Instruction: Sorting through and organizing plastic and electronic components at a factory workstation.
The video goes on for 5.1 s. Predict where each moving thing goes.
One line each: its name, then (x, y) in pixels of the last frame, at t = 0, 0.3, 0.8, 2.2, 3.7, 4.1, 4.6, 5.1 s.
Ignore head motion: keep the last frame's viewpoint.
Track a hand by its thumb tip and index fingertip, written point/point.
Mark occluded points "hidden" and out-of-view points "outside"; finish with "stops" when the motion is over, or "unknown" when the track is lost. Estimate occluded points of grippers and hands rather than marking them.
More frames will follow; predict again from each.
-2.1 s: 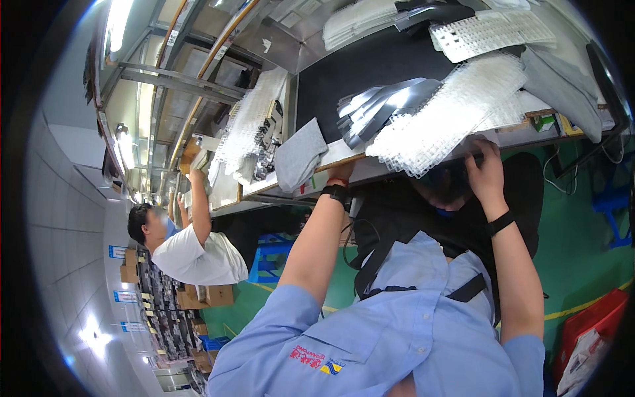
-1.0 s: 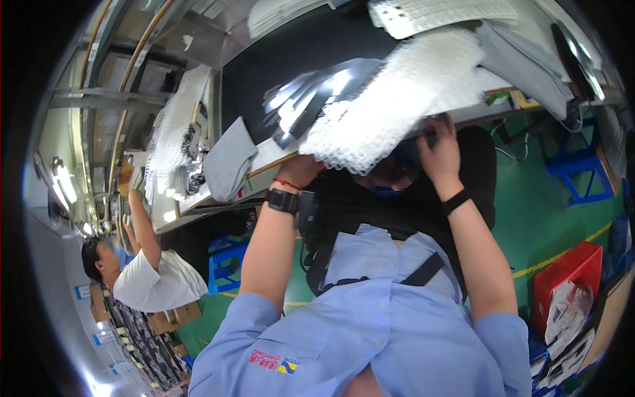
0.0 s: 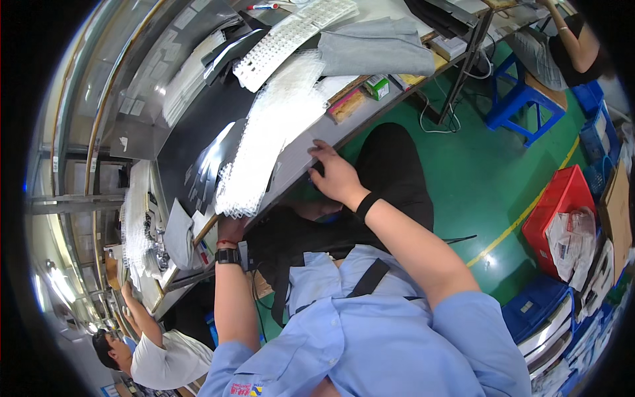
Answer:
left hand: (249, 211)/(242, 194) (229, 211)/(229, 205) (248, 203)/(238, 192) (271, 183)/(273, 176) (284, 171)/(288, 167) (280, 173)/(285, 170) (272, 182)/(276, 176) (290, 167)/(294, 162)
right hand: (313, 171)/(313, 152) (299, 183)/(297, 164) (317, 130)/(320, 123) (335, 116)/(356, 89) (357, 105)/(368, 93) (354, 58)/(358, 47) (353, 56)/(353, 46) (395, 126)/(392, 122)

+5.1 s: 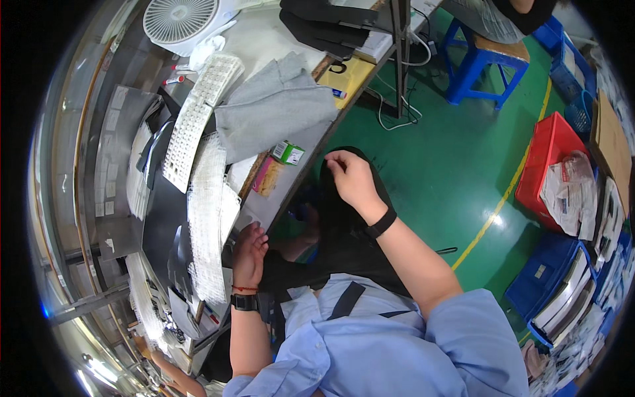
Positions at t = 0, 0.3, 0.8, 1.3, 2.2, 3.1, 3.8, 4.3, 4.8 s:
green drink carton: (288, 153) (284, 153) (333, 172) (383, 192) (381, 198) (392, 209) (387, 209) (385, 210) (380, 211)
left hand: (251, 233)/(254, 225) (252, 234)/(255, 225) (261, 231)/(268, 224) (342, 213)/(330, 168) (397, 197)/(386, 180) (403, 203)/(393, 189) (399, 202)/(389, 188) (400, 205)/(389, 188) (390, 205)/(380, 189)
right hand: (333, 163)/(330, 159) (296, 164)/(303, 149) (301, 157)/(310, 141) (426, 179)/(412, 179) (410, 199)/(404, 179) (412, 193)/(412, 190) (420, 197)/(418, 192) (409, 195)/(408, 193) (403, 197)/(402, 194)

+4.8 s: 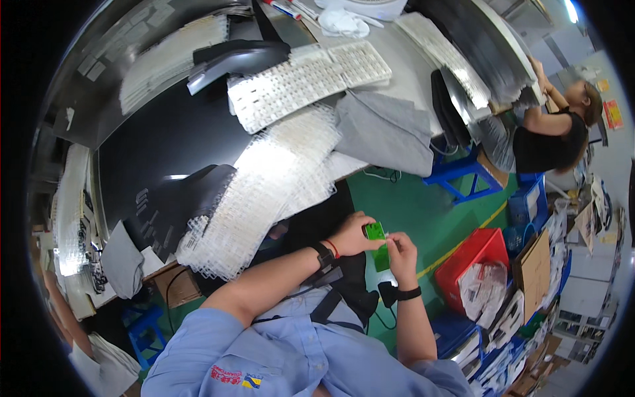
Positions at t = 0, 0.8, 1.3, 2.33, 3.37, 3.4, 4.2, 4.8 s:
green drink carton: (378, 245) (375, 231) (374, 232) (379, 232) (371, 229) (371, 229) (378, 231) (378, 229)
left hand: (380, 243)/(374, 226) (378, 244)/(375, 219) (375, 243)/(375, 219) (371, 233)/(372, 213) (372, 242)/(374, 218) (372, 242)/(373, 218) (367, 233)/(370, 211) (368, 234)/(370, 213)
right hand: (389, 241)/(388, 238) (384, 234)/(404, 221) (383, 234)/(403, 224) (403, 238)/(399, 235) (381, 234)/(401, 229) (381, 234)/(401, 229) (399, 237)/(399, 233) (404, 246)/(406, 239)

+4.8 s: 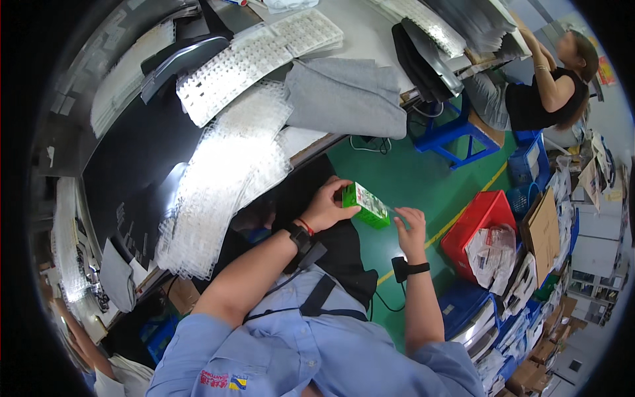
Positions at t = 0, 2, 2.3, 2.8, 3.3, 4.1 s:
green drink carton: (366, 204) (390, 228) (391, 229) (403, 232) (406, 230) (435, 304)
thin drinking straw: (391, 210) (435, 249) (437, 250) (410, 255) (412, 258) hidden
left hand: (355, 211)/(355, 189) (391, 244)/(394, 216) (392, 242)/(395, 215) (403, 247)/(404, 217) (407, 247)/(410, 213) (425, 352)/(442, 297)
right hand: (398, 220)/(399, 211) (442, 228)/(445, 224) (439, 228)/(441, 227) (413, 242)/(411, 235) (416, 250)/(420, 241) (445, 355)/(453, 343)

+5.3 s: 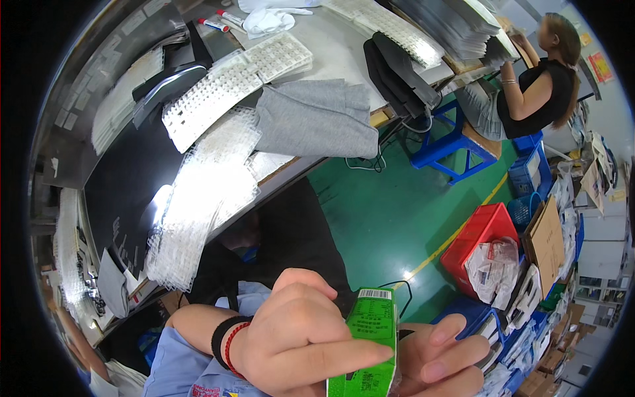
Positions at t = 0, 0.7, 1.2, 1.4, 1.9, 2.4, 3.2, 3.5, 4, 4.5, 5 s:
green drink carton: (365, 344) (360, 344) (362, 347) (360, 343) (378, 339) (318, 171) hidden hidden hidden hidden hidden
left hand: (356, 393)/(369, 349) (349, 378)/(377, 345) (357, 395)/(366, 344) (360, 386)/(364, 342) (380, 379)/(385, 323) (327, 181)/(309, 156) (304, 149)/(302, 138) (308, 183)/(307, 183) (318, 238)/(316, 203) (286, 219)/(271, 195) (206, 257)/(218, 238)
right hand: outside outside/(412, 396) (433, 383)/(429, 375) outside outside (382, 276)/(400, 249) (358, 263)/(367, 243) (361, 246)/(373, 250) (323, 238)/(337, 216) (331, 224)/(336, 212) (291, 174)/(290, 191)

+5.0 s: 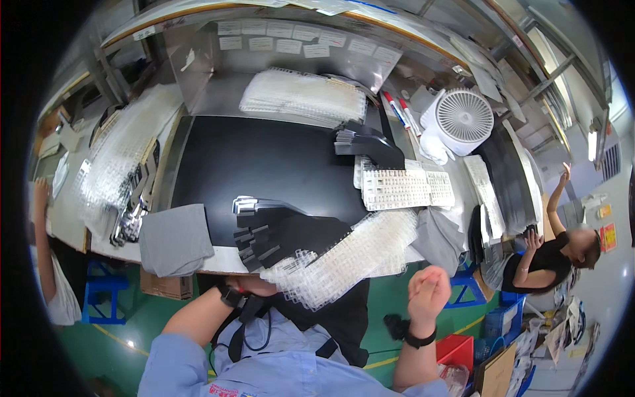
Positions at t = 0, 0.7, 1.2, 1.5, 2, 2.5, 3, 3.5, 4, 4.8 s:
white wiping cloth: (433, 149) (433, 149) (429, 146) (461, 128) (309, 265) (330, 263) (335, 247) (305, 279) (303, 260) (434, 150)
left hand: (286, 278)/(298, 267) (232, 336)/(244, 332) (220, 256)/(231, 266) (236, 243)/(250, 244) (317, 293)/(326, 272) (321, 289)/(327, 261) (309, 277)/(313, 254) (317, 313)/(324, 275) (310, 286)/(313, 256) (203, 163)/(212, 141)
right hand: (434, 271)/(422, 277) (457, 223)/(466, 202) (430, 152)/(431, 147) (464, 155)/(466, 150) (315, 299)/(309, 276) (327, 287)/(323, 272) (334, 283)/(327, 272) (323, 304)/(307, 297) (319, 287)/(304, 273) (460, 134)/(464, 122)

